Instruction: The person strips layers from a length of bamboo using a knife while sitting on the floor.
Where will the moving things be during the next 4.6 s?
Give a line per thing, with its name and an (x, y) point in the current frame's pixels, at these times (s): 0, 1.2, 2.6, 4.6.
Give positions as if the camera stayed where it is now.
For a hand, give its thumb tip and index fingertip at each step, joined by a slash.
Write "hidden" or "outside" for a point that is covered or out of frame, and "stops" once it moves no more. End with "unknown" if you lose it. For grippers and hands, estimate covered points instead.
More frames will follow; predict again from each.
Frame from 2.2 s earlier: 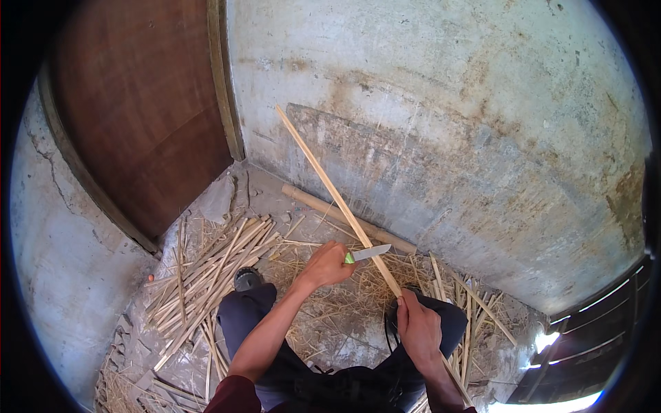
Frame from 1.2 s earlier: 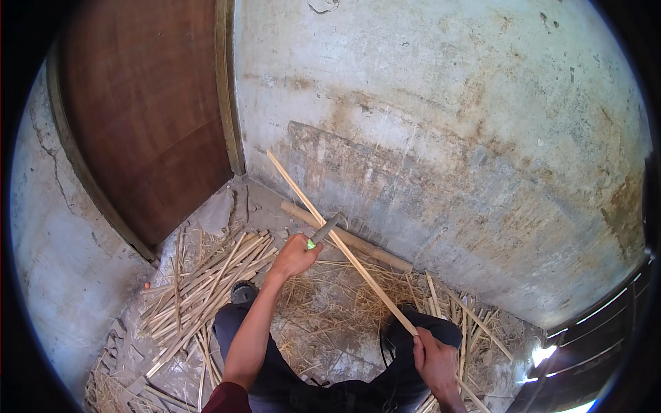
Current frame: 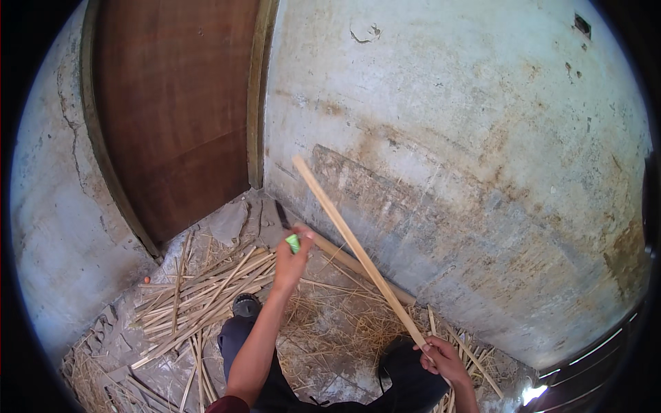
long flat bamboo strip: (387, 292) (419, 283) (286, 234) (316, 280)
green-handled knife: (289, 235) (321, 251) (258, 243) (395, 281)
left hand: (311, 235)/(310, 235) (338, 253)/(347, 257) (284, 229)/(282, 237) (253, 286)/(259, 281)
right hand: (425, 347)/(416, 349) (450, 344)/(441, 347) (338, 288)/(337, 273) (385, 280)/(389, 271)

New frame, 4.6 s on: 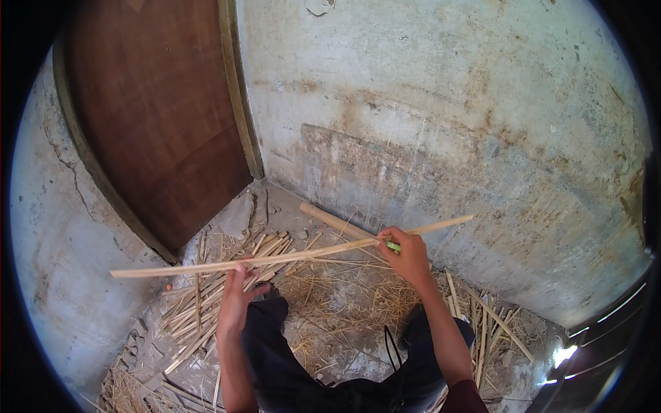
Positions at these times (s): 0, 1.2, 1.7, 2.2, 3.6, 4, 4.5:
long flat bamboo strip: (305, 254) (370, 242) (354, 246) (328, 249) (331, 268) (318, 289) (304, 298)
green-handled knife: (390, 246) (421, 256) (356, 275) (333, 280) (367, 228) (383, 187) (395, 166)
left hand: (243, 268)/(252, 263) (339, 278)/(327, 276) (333, 290)/(326, 289) (315, 302)/(303, 300) (308, 325)/(298, 326) (294, 343)/(285, 344) (278, 352)/(269, 352)
right hand: (379, 246)/(383, 236) (411, 243)/(413, 234) (357, 271)/(355, 268) (334, 276)/(335, 272) (370, 226)/(371, 225) (389, 191)/(388, 189) (403, 170)/(404, 171)

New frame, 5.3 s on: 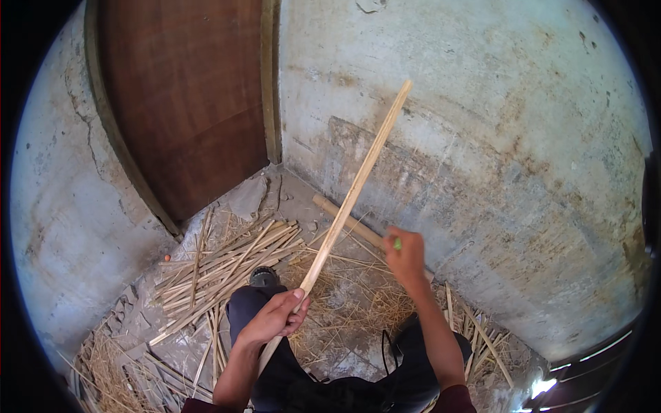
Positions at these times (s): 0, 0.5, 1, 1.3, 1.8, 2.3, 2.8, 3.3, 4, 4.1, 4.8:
long flat bamboo strip: (332, 237) (357, 239) (350, 243) (349, 246) (349, 245) (358, 253) (365, 262) (352, 281) (336, 292) (334, 291) (325, 280)
green-handled knife: (395, 243) (354, 276) (346, 279) (345, 281) (345, 278) (393, 232) (396, 236) (402, 232) (418, 195) (416, 193) (418, 259)
left hand: (301, 291)/(305, 311) (323, 286)/(320, 311) (320, 284)/(321, 309) (321, 283)/(322, 308) (322, 283)/(320, 306) (322, 302)/(319, 326) (323, 312)/(319, 329) (313, 328)/(312, 341) (298, 339)/(297, 354) (296, 339)/(296, 354) (289, 331)/(288, 347)
right hand: (387, 240)/(388, 240) (352, 269)/(355, 266) (345, 274)/(344, 268) (343, 275)/(342, 267) (345, 274)/(346, 268) (398, 236)/(393, 225) (395, 234)/(394, 231) (405, 231)/(405, 230) (420, 202)/(418, 195) (418, 201)/(417, 193) (414, 260)/(417, 264)

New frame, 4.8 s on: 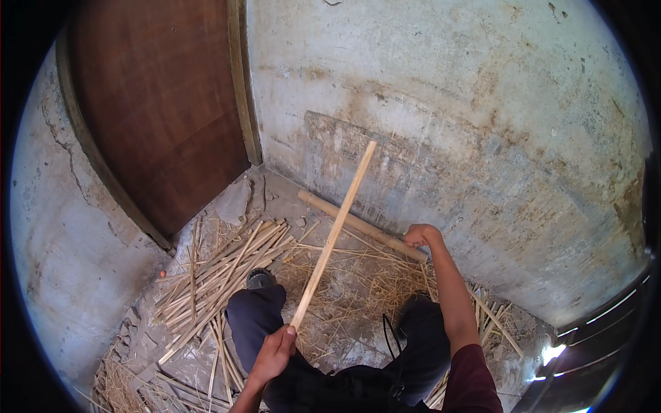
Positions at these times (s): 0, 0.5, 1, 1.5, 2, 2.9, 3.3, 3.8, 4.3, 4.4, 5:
long flat bamboo strip: (318, 273) (322, 263) (344, 243) (353, 242) (357, 238) (350, 259) (355, 274) (353, 295) (352, 301) (337, 296) (336, 251)
green-handled knife: (409, 242) (404, 215) (368, 256) (360, 265) (357, 268) (375, 242) (399, 223) (434, 203) (439, 241) (423, 245) (350, 266)
left hand: (290, 327)/(292, 344) (299, 313)/(301, 328) (317, 298)/(326, 301) (329, 299)/(325, 298) (336, 295)/(329, 293) (327, 308)/(322, 308) (331, 324)/(325, 323) (317, 347)/(314, 344) (305, 349)/(302, 349) (299, 342)/(297, 346) (308, 299)/(316, 317)
right hand: (405, 242)/(409, 246) (405, 224)/(403, 213) (368, 256)/(365, 252) (364, 266)/(359, 259) (358, 262)/(358, 261) (374, 239)/(373, 236) (399, 219)/(397, 217) (431, 203)/(430, 200) (434, 234)/(436, 238) (422, 247)/(426, 252) (354, 266)/(350, 262)

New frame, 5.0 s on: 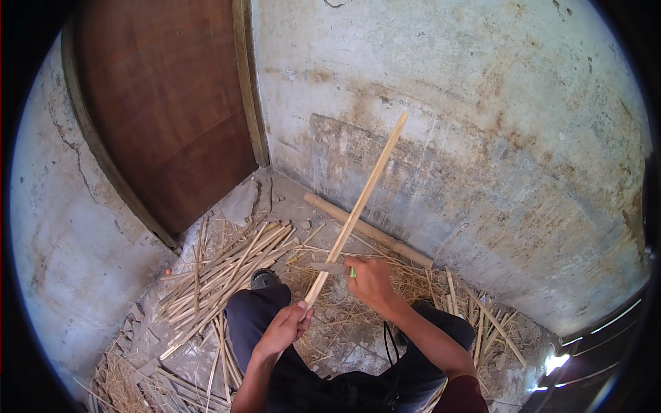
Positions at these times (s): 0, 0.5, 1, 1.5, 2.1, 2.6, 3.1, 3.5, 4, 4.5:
long flat bamboo strip: (334, 255) (345, 254) (354, 243) (353, 249) (350, 277) (340, 294) (333, 312) (312, 315) (312, 272) (332, 251)
green-handled knife: (347, 271) (353, 271) (351, 276) (354, 271) (390, 227) (401, 224) (421, 223) (441, 263) (416, 213) (352, 265)
left hand: (303, 302)/(311, 321) (317, 306)/(320, 310) (327, 303)/(320, 302) (333, 306)/(323, 309) (328, 319)/(318, 321) (315, 340)/(305, 340) (301, 356)/(292, 354) (284, 356)/(278, 356) (291, 305)/(300, 322) (310, 293)/(316, 314)
right hand: (351, 270)/(348, 267) (355, 267)/(354, 263) (351, 272)/(353, 270) (354, 268)/(357, 260) (389, 233)/(388, 232) (404, 226)/(404, 223) (423, 227)/(423, 224) (443, 254)/(444, 256) (417, 211)/(419, 208) (351, 274)/(353, 267)

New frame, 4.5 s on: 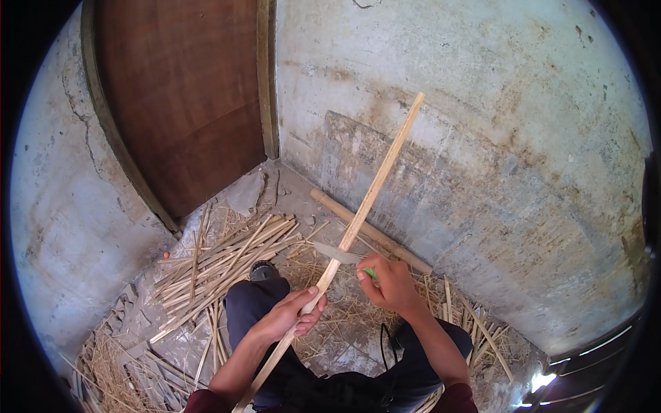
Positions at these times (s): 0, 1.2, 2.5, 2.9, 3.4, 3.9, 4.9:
long flat bamboo strip: (342, 249) (347, 243) (341, 265) (336, 290) (334, 294) (339, 303) (309, 286)
green-handled knife: (362, 264) (347, 276) (379, 250) (415, 227) (409, 227) (442, 201) hidden
left hand: (316, 289)/(320, 310) (323, 298)/(319, 297) (309, 318)/(305, 320) (307, 337)/(303, 330) (303, 341)/(299, 333) (300, 353)/(299, 347) (286, 332)/(280, 340)
right hand: (359, 274)/(362, 266) (349, 289)/(343, 281) (376, 256)/(376, 255) (411, 227)/(413, 229) (405, 230)/(405, 229) (435, 199)/(436, 201) (438, 244)/(441, 244)

